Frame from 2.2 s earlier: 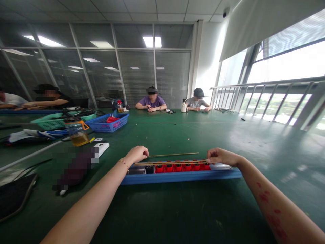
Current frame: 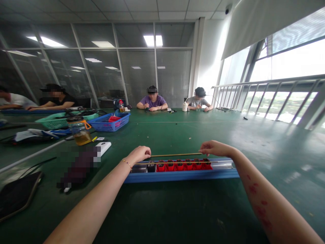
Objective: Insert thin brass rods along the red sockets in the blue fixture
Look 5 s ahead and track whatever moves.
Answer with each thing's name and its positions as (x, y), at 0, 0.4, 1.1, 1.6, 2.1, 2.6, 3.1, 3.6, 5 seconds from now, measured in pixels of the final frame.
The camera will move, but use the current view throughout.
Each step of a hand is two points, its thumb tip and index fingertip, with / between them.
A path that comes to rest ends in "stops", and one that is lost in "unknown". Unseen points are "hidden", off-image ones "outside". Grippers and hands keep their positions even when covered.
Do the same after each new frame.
thin brass rod: (175, 155) (175, 155) (175, 155) (175, 155) (174, 155) (174, 156) (176, 142) (177, 148) (174, 160)
thin brass rod: (175, 156) (175, 156) (175, 156) (175, 156) (174, 155) (174, 156) (176, 142) (177, 149) (174, 161)
thin brass rod: (174, 163) (174, 162) (182, 150) (175, 155) (174, 155) (174, 156) (176, 143) (177, 149) (175, 162)
left hand: (150, 156)/(150, 157) (150, 156)/(151, 156) (150, 155)/(151, 156) (152, 158)/(150, 157) (149, 156)/(151, 157) (146, 158)/(149, 157) (151, 145)/(153, 144) (154, 147)/(151, 153) (151, 161)/(148, 163)
right hand: (201, 153)/(201, 154) (208, 166)/(210, 163) (214, 146)/(213, 151) (199, 155)/(199, 155) (199, 154)/(196, 153) (201, 156)/(197, 155) (202, 145)/(200, 145) (203, 148)/(202, 154) (205, 160)/(206, 158)

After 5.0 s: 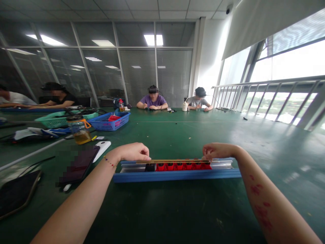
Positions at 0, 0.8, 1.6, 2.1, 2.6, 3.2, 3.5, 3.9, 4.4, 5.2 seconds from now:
thin brass rod: (174, 160) (177, 157) (171, 149) (174, 153) stops
thin brass rod: (174, 161) (173, 161) (173, 161) (173, 160) (174, 153) (179, 150) (177, 153) (174, 155) stops
left hand: (151, 160)/(148, 162) (151, 155)/(151, 157) (147, 148)/(147, 149) (148, 154)/(151, 155) (149, 155)/(151, 155) (151, 154)/(151, 155) (155, 154)/(151, 155) (152, 156)/(152, 156) stops
right hand: (205, 159)/(205, 158) (206, 162)/(208, 159) (208, 160)/(211, 161) (208, 161)/(212, 163) (205, 141)/(209, 147) (210, 143)/(215, 148) (203, 153)/(203, 153) (199, 155)/(195, 154) (199, 155)/(197, 154) (206, 155)/(205, 158)

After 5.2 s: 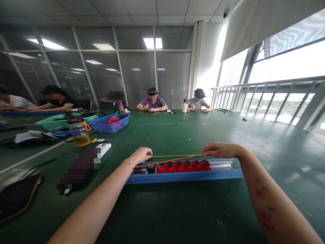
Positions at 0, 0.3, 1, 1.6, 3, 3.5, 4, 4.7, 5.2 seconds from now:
thin brass rod: (172, 160) (182, 151) (174, 155) (174, 157) (177, 152) (177, 160) (176, 163) stops
left hand: (152, 156)/(152, 157) (152, 156)/(152, 157) (153, 158)/(151, 157) (148, 158)/(152, 158) (154, 152)/(156, 154) (152, 161)/(150, 162) (152, 166)/(150, 164) (151, 163)/(148, 164) (153, 157)/(149, 160)
right hand: (205, 156)/(205, 159) (215, 148)/(213, 152) (197, 154)/(196, 154) (200, 157)/(194, 156) (204, 153)/(204, 155) (205, 162)/(205, 162) (202, 162)/(206, 161) (203, 163)/(208, 161) (204, 164)/(206, 159)

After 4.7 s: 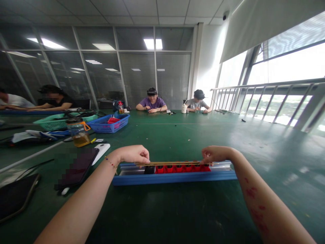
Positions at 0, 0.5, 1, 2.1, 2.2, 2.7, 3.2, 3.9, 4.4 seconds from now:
thin brass rod: (174, 162) (175, 160) (175, 142) (174, 158) stops
thin brass rod: (174, 163) (174, 163) (174, 163) (176, 157) (181, 155) (175, 157) stops
thin brass rod: (174, 164) (173, 165) (173, 165) (173, 165) (173, 165) (173, 165) (173, 165) (173, 164) (177, 147)
left hand: (150, 163)/(147, 165) (152, 157)/(148, 160) (148, 141)/(147, 142) (150, 159)/(151, 159) (151, 159)/(151, 159) (150, 159)/(151, 159) (151, 158)/(152, 158) (150, 158)/(149, 159) (149, 158)/(149, 159)
right hand: (202, 164)/(207, 162) (203, 165)/(205, 160) (211, 156)/(206, 147) (215, 150)/(214, 151) (217, 150)/(216, 150) (206, 158)/(202, 158) (196, 156)/(192, 156) (207, 170)/(207, 163) (209, 147)/(205, 148)

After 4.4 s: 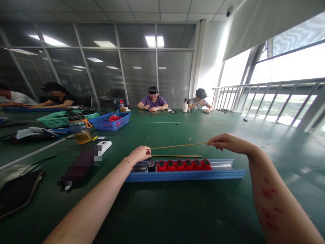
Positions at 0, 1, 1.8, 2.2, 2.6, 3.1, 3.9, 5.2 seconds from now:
thin brass rod: (176, 156) (173, 156) (175, 152) (178, 144) (177, 156) (177, 160) (176, 161) (176, 150)
thin brass rod: (176, 157) (173, 156) (175, 152) (178, 145) (177, 156) (177, 161) stops
thin brass rod: (179, 145) (173, 156) (175, 152) (177, 145) (177, 156) (177, 162) stops
left hand: (151, 156)/(150, 157) (152, 157)/(151, 157) (149, 153)/(152, 154) (156, 148)/(155, 148) (154, 156)/(149, 160) (152, 163)/(150, 163) (153, 162)/(150, 162) (149, 142)/(148, 143)
right hand: (212, 146)/(207, 146) (196, 156)/(193, 154) (200, 155)/(197, 154) (201, 148)/(199, 147) (204, 156)/(207, 159) (205, 162)/(208, 160) (205, 161)/(208, 161) (207, 162)/(208, 160)

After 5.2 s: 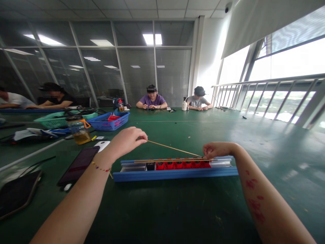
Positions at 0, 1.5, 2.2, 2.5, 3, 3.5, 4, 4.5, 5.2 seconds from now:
thin brass rod: (174, 148) (174, 155) stops
thin brass rod: (174, 159) (190, 149) (175, 155) stops
thin brass rod: (174, 161) (174, 161) (174, 161) (174, 161) (174, 161) (171, 156) (178, 152) (173, 154) (173, 156)
left hand: (147, 141)/(146, 142) (149, 156)/(149, 157) (152, 156)/(150, 156) (151, 156)/(149, 156) (149, 155)/(148, 156) (149, 155)/(148, 156) (150, 155)/(148, 155) (152, 157)/(149, 155) (145, 156)/(149, 157)
right hand: (205, 160)/(207, 158) (219, 136)/(222, 143) (200, 156)/(202, 155) (200, 154)/(200, 154) (210, 158)/(211, 157) (209, 149)/(206, 153) (210, 145)/(208, 150) (197, 154)/(196, 155) (201, 156)/(195, 156)

